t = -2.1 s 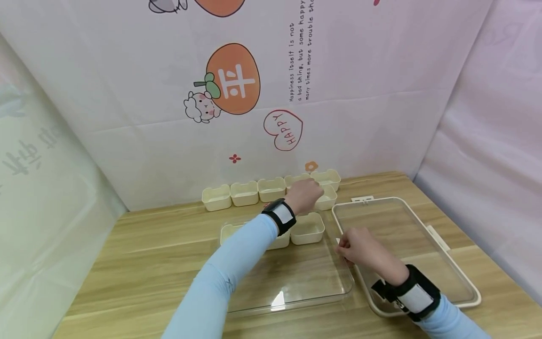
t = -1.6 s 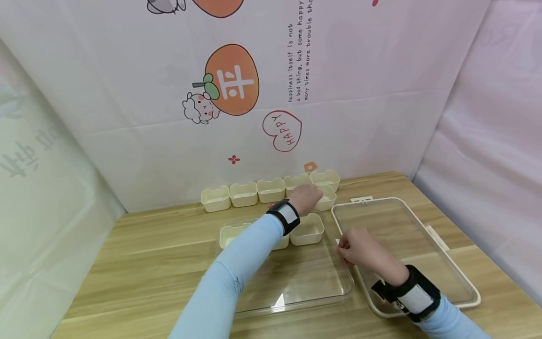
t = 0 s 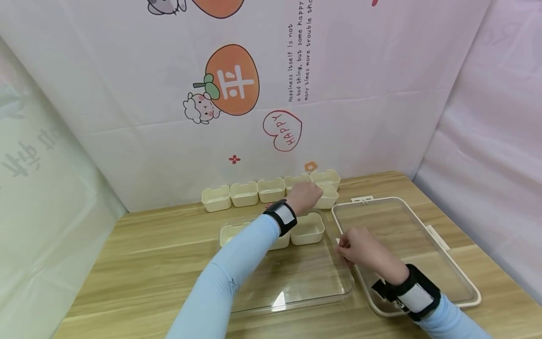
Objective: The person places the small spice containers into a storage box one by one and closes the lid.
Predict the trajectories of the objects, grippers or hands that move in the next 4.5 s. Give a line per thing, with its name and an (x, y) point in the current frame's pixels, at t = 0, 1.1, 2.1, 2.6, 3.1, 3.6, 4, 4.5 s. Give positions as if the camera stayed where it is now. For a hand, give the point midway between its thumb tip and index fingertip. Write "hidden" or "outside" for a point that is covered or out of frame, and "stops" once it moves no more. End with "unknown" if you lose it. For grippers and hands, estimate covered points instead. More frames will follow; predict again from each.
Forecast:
small cream spice container: (325, 196) (311, 187) (290, 190) (282, 199) (276, 210) (268, 225) (264, 237) (255, 250)
left hand: (317, 198) (301, 194) (282, 201) (273, 208) (267, 221) (257, 236) (252, 249) (242, 260)

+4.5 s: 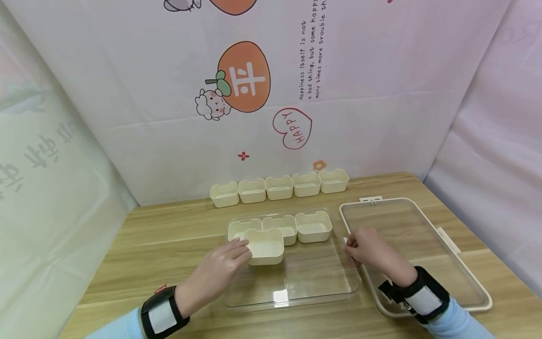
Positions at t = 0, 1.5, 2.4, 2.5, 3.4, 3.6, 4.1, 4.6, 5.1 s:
small cream spice container: (263, 247) (250, 258) (246, 258) stops
left hand: (250, 256) (241, 268) (235, 271) (236, 271) (238, 270) (240, 269) (226, 231) (229, 211) (232, 199)

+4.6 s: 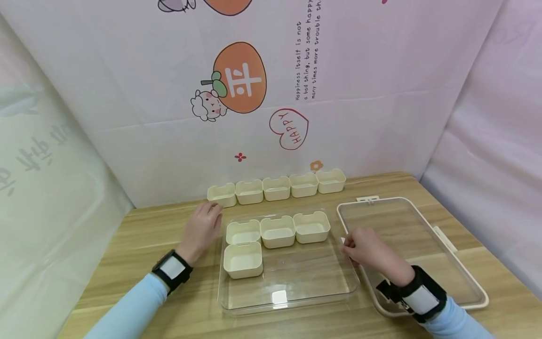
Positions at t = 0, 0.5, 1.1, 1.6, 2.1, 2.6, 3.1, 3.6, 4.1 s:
left hand: (226, 213) (229, 200) (223, 196) (220, 199) (218, 202) (218, 201) (216, 201) (221, 202) (223, 207)

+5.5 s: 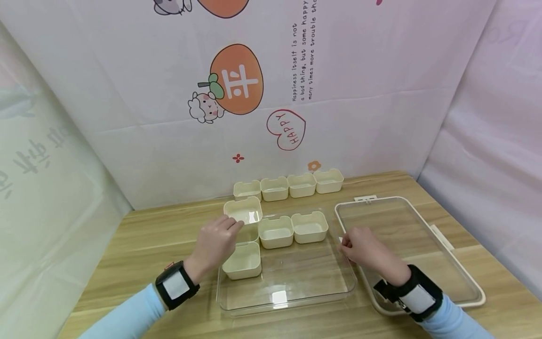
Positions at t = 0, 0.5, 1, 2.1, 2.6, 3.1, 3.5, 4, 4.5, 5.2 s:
small cream spice container: (243, 211) (253, 217) (262, 224) (283, 242) (287, 248) (288, 253) (286, 254) (285, 253) (284, 254) (281, 254)
left hand: (242, 226) (251, 233) (260, 239) (271, 254) (275, 258) (277, 262) (277, 263) (279, 264) (279, 266) (275, 267)

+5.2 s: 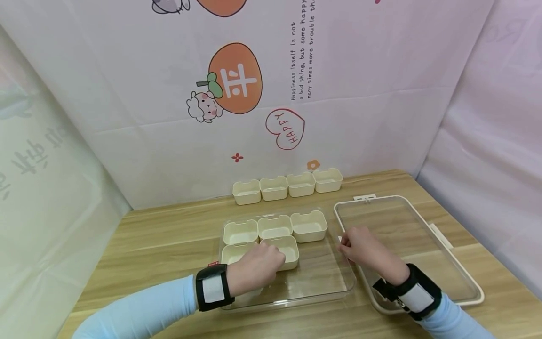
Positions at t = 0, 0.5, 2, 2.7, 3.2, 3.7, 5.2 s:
left hand: (274, 267) (273, 268) (263, 223) (246, 203) (242, 198) stops

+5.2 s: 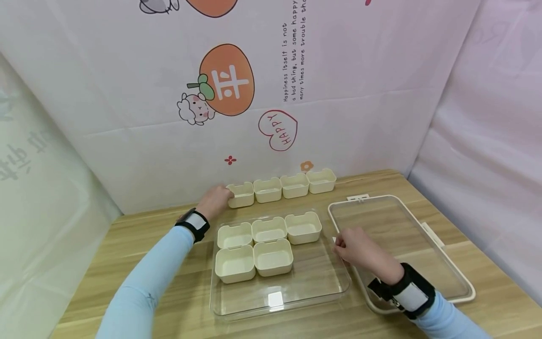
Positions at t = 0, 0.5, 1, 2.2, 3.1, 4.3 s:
small cream spice container: (240, 195) (240, 196) (238, 196) (246, 197) (261, 201) (285, 214)
left hand: (234, 201) (233, 200) (231, 203) (237, 204) (252, 206) (275, 220)

